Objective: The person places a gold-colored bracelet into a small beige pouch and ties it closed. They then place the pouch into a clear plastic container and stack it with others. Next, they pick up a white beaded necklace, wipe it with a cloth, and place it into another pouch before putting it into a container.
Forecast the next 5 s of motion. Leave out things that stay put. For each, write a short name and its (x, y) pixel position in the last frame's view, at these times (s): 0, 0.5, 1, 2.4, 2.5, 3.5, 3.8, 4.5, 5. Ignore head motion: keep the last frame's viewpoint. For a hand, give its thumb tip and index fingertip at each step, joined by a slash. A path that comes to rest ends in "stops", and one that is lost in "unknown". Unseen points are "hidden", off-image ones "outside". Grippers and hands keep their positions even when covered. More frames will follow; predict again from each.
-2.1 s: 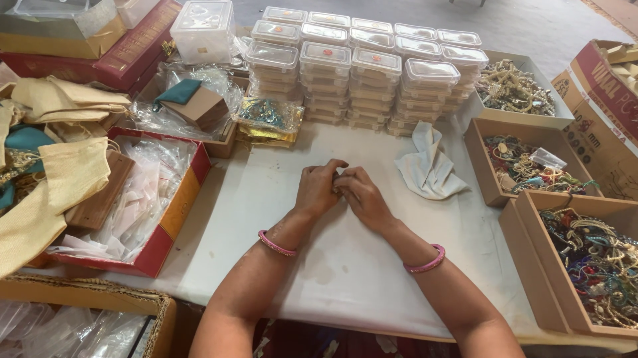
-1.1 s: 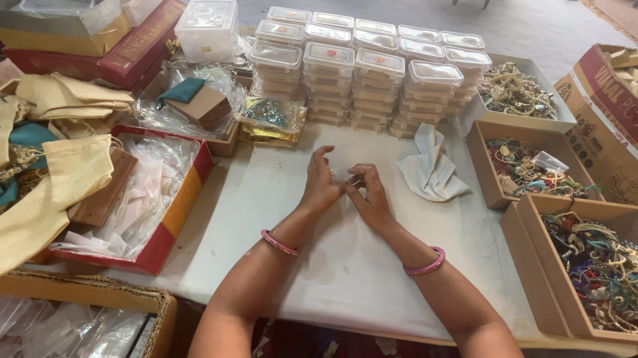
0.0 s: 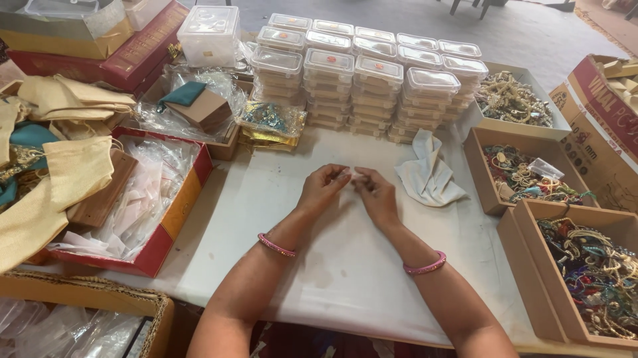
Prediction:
small clear zip bag with bracelet: (352, 177) (352, 181) (349, 172) (351, 194) (350, 195) (350, 193) (349, 192) (376, 175) (363, 184)
small beige drawstring pouch: hidden hidden hidden hidden hidden hidden (9, 126) (331, 186) (314, 182)
left hand: (347, 176)/(347, 171) (347, 176)/(346, 175) (346, 176)/(344, 178) (5, 185)/outside (30, 183)/(16, 165) outside outside (338, 175)/(327, 165) (354, 196)/(335, 184)
right hand: (358, 185)/(356, 169) (362, 175)/(359, 182) (349, 183)/(347, 179) (361, 200)/(357, 190) (362, 200)/(357, 191) (361, 200)/(357, 191) (361, 199)/(357, 189) (380, 175)/(384, 158) (371, 176)/(381, 165)

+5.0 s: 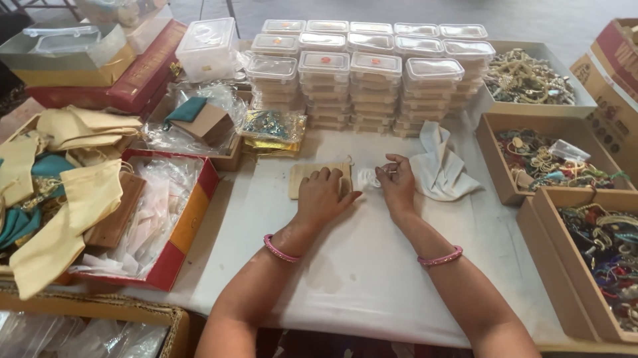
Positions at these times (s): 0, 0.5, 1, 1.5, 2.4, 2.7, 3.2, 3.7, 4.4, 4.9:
small clear zip bag with bracelet: (368, 179) (362, 171) (347, 192) hidden hidden hidden hidden hidden hidden hidden
small beige drawstring pouch: (317, 180) (318, 169) (315, 171) (321, 166) (339, 169) (344, 169) (348, 185) (351, 199) (348, 205) (345, 203)
left hand: (358, 192)/(338, 181) (344, 188)/(337, 188) (335, 180)/(329, 176) (340, 192)/(344, 182) (329, 174)/(339, 168) (334, 173)/(324, 151) (339, 176)/(329, 152) (342, 181)/(341, 179) (343, 191)/(345, 190) (327, 178)/(323, 165)
right hand: (375, 170)/(385, 159) (370, 175)/(377, 172) (357, 194)/(352, 189) (348, 206)/(345, 190) (345, 201)/(344, 181) (363, 174)/(358, 162) (360, 186)/(359, 175) (364, 172)/(366, 158) (367, 185)/(357, 174) (360, 190)/(372, 171)

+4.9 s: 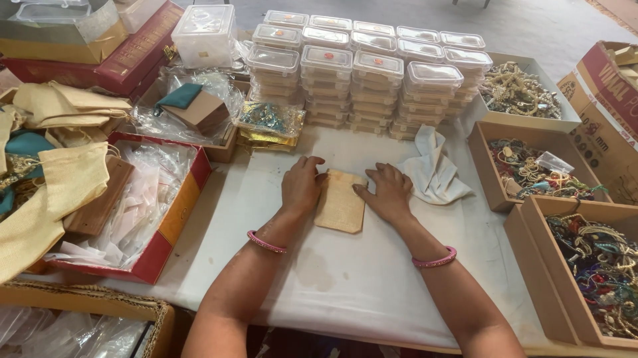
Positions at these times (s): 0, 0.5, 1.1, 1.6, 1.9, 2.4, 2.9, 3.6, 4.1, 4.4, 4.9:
small beige drawstring pouch: (341, 202) (342, 204) (341, 207) (343, 207) (347, 198) (341, 208) (344, 211) (340, 194) (341, 182) (340, 180) (350, 179)
left hand: (325, 176)/(321, 163) (331, 184)/(329, 181) (338, 183)/(337, 178) (337, 188)/(332, 181) (332, 179)/(335, 177) (332, 202)/(334, 200) (333, 218)/(332, 204) (337, 183)/(337, 167) (338, 183)/(342, 173) (332, 184)/(336, 178) (335, 187)/(342, 181)
right hand: (356, 190)/(369, 172) (355, 190)/(367, 174) (357, 197)/(353, 190) (355, 193)/(361, 170) (366, 183)/(368, 177) (359, 217)/(359, 209) (345, 221)/(345, 203) (346, 189)/(348, 164) (348, 188)/(348, 176) (348, 186)/(344, 180) (352, 186)/(352, 181)

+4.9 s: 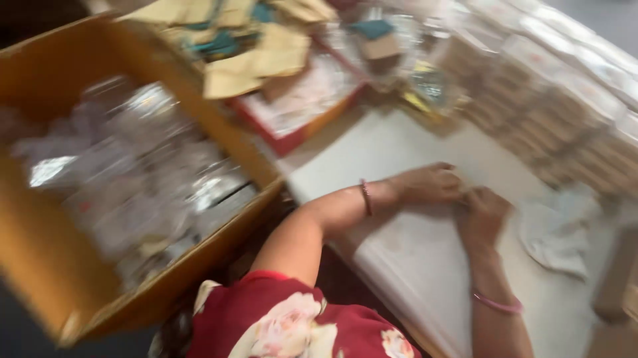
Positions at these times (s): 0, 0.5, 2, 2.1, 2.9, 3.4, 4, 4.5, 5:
small beige drawstring pouch: (465, 197) (475, 194) (472, 185) (482, 190) (442, 189) (449, 194) (436, 183) (439, 179) (437, 184)
clear plastic lidded container: hidden hidden (435, 104) (463, 158) (421, 175) (432, 189) (436, 181) (439, 177) (440, 184)
left hand: (447, 195)/(456, 194) (113, 54)/(85, 26) (420, 128)/(428, 56) (436, 169)/(472, 131) (420, 174)/(433, 167) (418, 171)/(431, 168) (423, 183)/(414, 177) (419, 192)/(418, 185) (415, 197)/(411, 188)
right hand: (461, 203)/(464, 199) (486, 216)/(480, 210) (480, 207)/(486, 196) (486, 210)/(492, 205) (463, 206)/(462, 206) (471, 206)/(470, 208) (436, 203)/(432, 192) (433, 201)/(434, 187) (427, 204)/(441, 196)

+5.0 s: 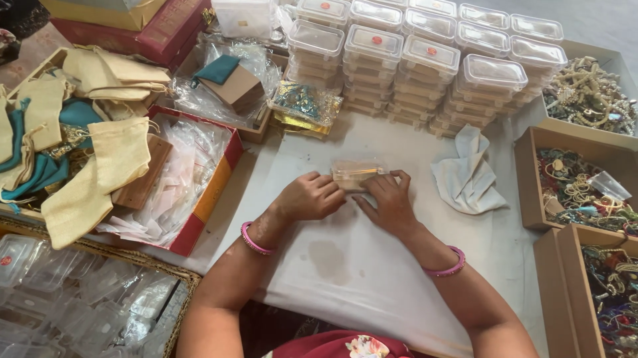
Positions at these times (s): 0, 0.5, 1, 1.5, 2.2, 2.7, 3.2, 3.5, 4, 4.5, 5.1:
small beige drawstring pouch: (355, 178) (355, 184) (354, 179) (370, 172) (375, 181) hidden hidden hidden hidden hidden hidden
clear plastic lidded container: (357, 176) (356, 184) (354, 178) (370, 171) (375, 180) (384, 36) outside outside outside outside outside
left hand: (342, 199)/(334, 194) (340, 209)/(339, 189) (335, 189)/(346, 166) (362, 181)/(360, 161) (367, 186)/(367, 169) (365, 178)/(360, 171) (367, 180)/(361, 175) (367, 184)/(362, 178) (367, 183)/(364, 177) (362, 183)/(359, 176) (364, 176)/(361, 172)
right hand: (356, 199)/(363, 186) (354, 205)/(364, 183) (365, 193)/(366, 180) (384, 184)/(395, 159) (384, 188)/(390, 166) (402, 53)/(408, 29) outside (359, 3)/outside outside outside outside

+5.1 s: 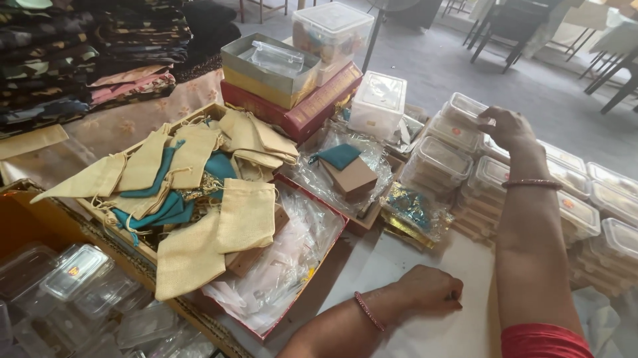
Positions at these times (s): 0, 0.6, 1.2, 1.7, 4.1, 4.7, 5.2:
clear plastic lidded container: (471, 109) (476, 109) (484, 118) stops
left hand: (458, 310)/(452, 302) (462, 309)/(455, 299) (470, 308)/(466, 301) (478, 332)/(466, 312) (465, 313)/(454, 303) (473, 317)/(457, 304) (472, 314)/(456, 302)
right hand: (478, 126)/(481, 116) (484, 121)/(486, 109) outside outside outside outside outside

